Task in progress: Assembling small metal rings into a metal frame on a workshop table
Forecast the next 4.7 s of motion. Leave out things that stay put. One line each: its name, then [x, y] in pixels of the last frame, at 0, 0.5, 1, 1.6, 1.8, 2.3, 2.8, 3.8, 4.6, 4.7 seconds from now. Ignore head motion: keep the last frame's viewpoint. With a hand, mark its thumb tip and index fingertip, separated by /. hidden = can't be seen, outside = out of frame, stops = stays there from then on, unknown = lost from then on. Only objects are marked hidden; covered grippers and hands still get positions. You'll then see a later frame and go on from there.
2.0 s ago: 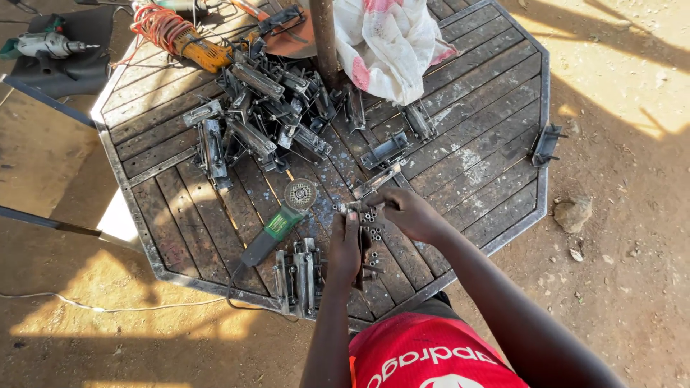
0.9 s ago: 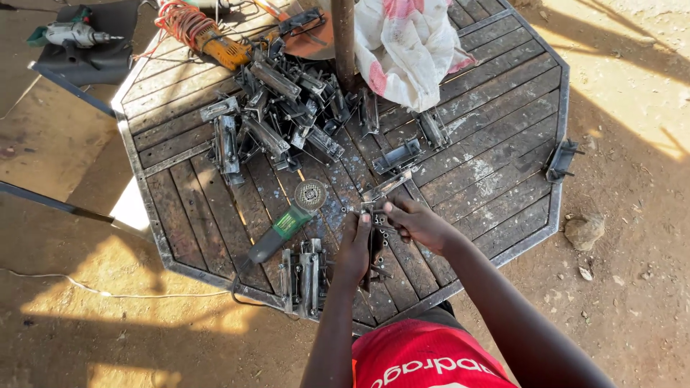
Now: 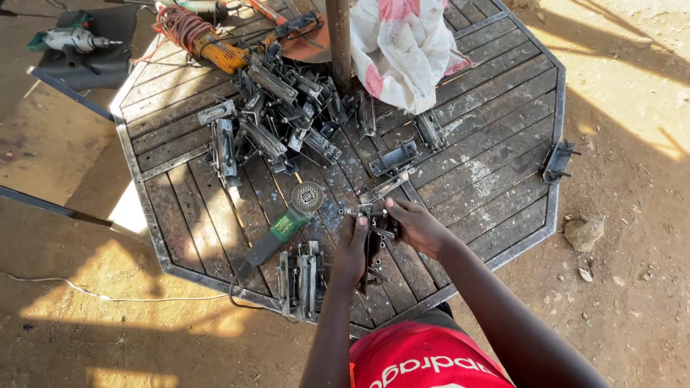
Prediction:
metal bracket with bolts: [367, 249] [363, 249] [363, 248] [364, 250] [363, 250] [365, 253] [362, 250] [338, 227] stops
left hand: [365, 217]/[367, 213] [368, 215]/[352, 213] [356, 217]/[367, 222] [356, 217]/[366, 221] [365, 214]/[348, 211] [357, 224]/[350, 217] [362, 208]/[345, 207] [301, 207]/[306, 217] [301, 204]/[307, 209] [301, 206]/[307, 208]
right hand: [387, 202]/[378, 208] [376, 218]/[373, 206] [381, 214]/[376, 209] [381, 217]/[379, 209] [388, 205]/[381, 211] [383, 219]/[383, 208] [390, 204]/[382, 213] [391, 246]/[376, 228] [384, 248]/[366, 233] [391, 244]/[379, 243]

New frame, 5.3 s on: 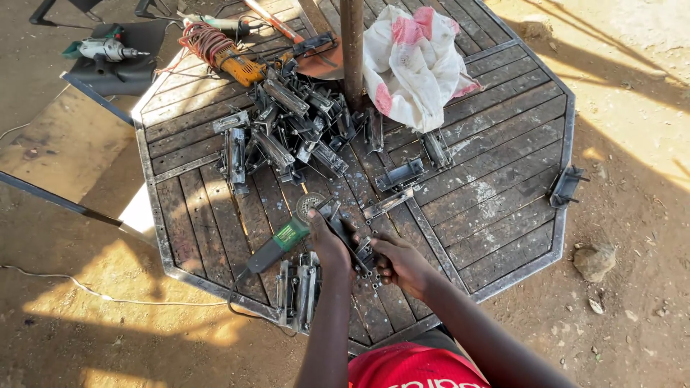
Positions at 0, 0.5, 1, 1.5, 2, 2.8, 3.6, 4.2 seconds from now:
metal bracket with bolts: [345, 237] [346, 240] [339, 252] [328, 276] [324, 296] stops
metal bracket with bolts: [389, 203] [389, 203] [389, 203] [389, 203] [389, 203] [344, 234] [357, 233] [369, 233]
handful of small metal nuts: hidden hidden hidden [404, 288] [418, 278] hidden hidden hidden
left hand: [312, 214]/[316, 222] [307, 219]/[335, 218] [307, 233]/[314, 230] [340, 257]/[315, 257] [385, 230]/[372, 221] [342, 210]/[326, 229] [371, 236]/[349, 234] [383, 238]/[359, 234]
right hand: [373, 243]/[367, 239] [378, 244]/[370, 239] [377, 265]/[364, 256] [401, 278]/[390, 275] [415, 268]/[408, 266] [374, 223]/[372, 221] [392, 227]/[376, 216] [402, 230]/[387, 202]

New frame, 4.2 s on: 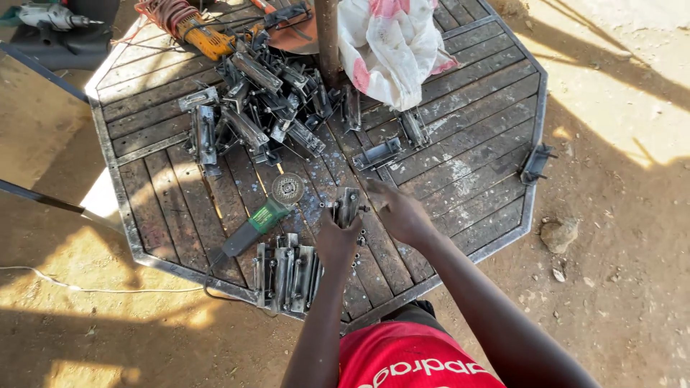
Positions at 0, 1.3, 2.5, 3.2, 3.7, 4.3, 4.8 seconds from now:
metal bracket with bolts: [346, 213] [349, 215] [335, 206] [324, 208] [331, 200] stops
left hand: [361, 218]/[336, 214] [358, 218]/[335, 214] [352, 208]/[336, 210] [334, 210]/[320, 213] [347, 201]/[328, 204] [346, 196]/[328, 197] [347, 198]/[330, 199]
right hand: [378, 209]/[364, 181] [388, 201]/[382, 205] [359, 220]/[363, 230] [366, 235]/[359, 233] [353, 219]/[359, 221] [353, 225]/[360, 210] [362, 214]/[361, 230]

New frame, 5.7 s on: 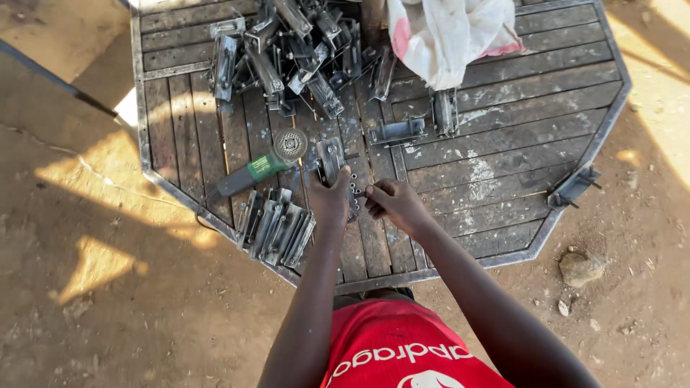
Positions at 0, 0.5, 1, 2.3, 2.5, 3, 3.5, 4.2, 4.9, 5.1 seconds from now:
metal bracket with bolts: [332, 168] [318, 177] [316, 193] [312, 197] [315, 194] [310, 185] [311, 185] [316, 183] [320, 187] [322, 187]
left hand: [347, 169]/[330, 169] [327, 167]/[301, 172] [318, 182]/[297, 188] [301, 186]/[308, 190] [303, 185]/[311, 187] [297, 174]/[310, 172] [298, 175]/[313, 174] [305, 171]/[318, 172] [309, 174]/[321, 174] [313, 173]/[324, 174]
right hand: [367, 189]/[366, 196] [354, 188]/[351, 193] [343, 207]/[342, 197] [358, 222]/[352, 208] [358, 208]/[351, 209] [350, 204]/[352, 201] [352, 198]/[348, 189] [351, 198]/[348, 204] [357, 209]/[354, 203] [355, 202]/[351, 209]

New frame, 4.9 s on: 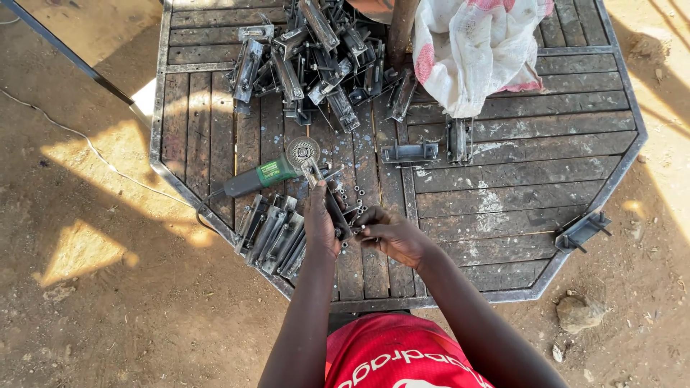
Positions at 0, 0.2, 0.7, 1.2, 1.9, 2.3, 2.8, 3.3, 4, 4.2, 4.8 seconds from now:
metal bracket with bolts: [329, 199] [331, 199] [333, 201] [350, 214] [351, 211] [356, 212] [361, 213] [363, 210] [364, 212] stops
handful of small metal nuts: [371, 241] [371, 242] hidden hidden hidden hidden hidden hidden hidden [396, 200] hidden
left hand: [319, 185]/[331, 186] [323, 184]/[334, 187] [327, 187]/[338, 189] [353, 179]/[345, 190] [345, 186]/[345, 188] [357, 188]/[355, 191] [365, 188]/[371, 191] [365, 185]/[373, 188] [367, 184]/[369, 185] [364, 186]/[368, 189] [370, 192]/[378, 199]
right hand: [364, 226]/[362, 220] [363, 219]/[357, 226] [368, 221]/[363, 216] [383, 174]/[376, 170] [376, 175]/[373, 178] [377, 172]/[373, 168] [394, 178]/[388, 171] [391, 178]/[386, 179] [386, 189]/[386, 183] [396, 178]/[392, 187] [388, 189]/[391, 186]

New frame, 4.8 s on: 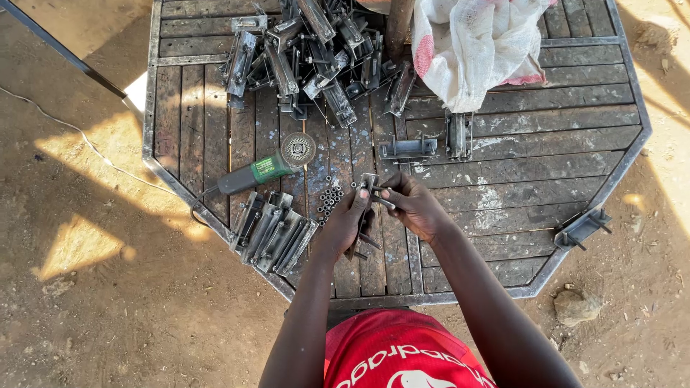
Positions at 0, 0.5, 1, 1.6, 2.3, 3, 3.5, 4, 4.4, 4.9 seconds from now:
metal bracket with bolts: [360, 214] [361, 215] [356, 214] [356, 216] [283, 220] stops
dark metal bracket with bolts: [409, 149] [409, 149] [409, 149] [409, 149] [409, 149] [409, 149] [407, 153] [256, 210] stops
handful of small metal nuts: hidden hidden [392, 206] [391, 208] [387, 232] [331, 230] hidden hidden hidden hidden
left hand: [365, 192]/[374, 197] [364, 189]/[371, 192] [359, 190]/[360, 192] [359, 190]/[356, 193] [302, 212]/[279, 204] [343, 228]/[342, 228] [327, 237]/[319, 236] [343, 236]/[342, 235] [337, 226]/[341, 236] [339, 217]/[340, 226]
right hand: [383, 189]/[386, 186] [389, 186]/[387, 181] [386, 186]/[383, 188] [387, 185]/[380, 192] [386, 217]/[380, 220] [393, 187]/[398, 175] [408, 165]/[411, 144] [279, 198]/[261, 186] [384, 149]/[393, 143] [433, 147]/[476, 129]

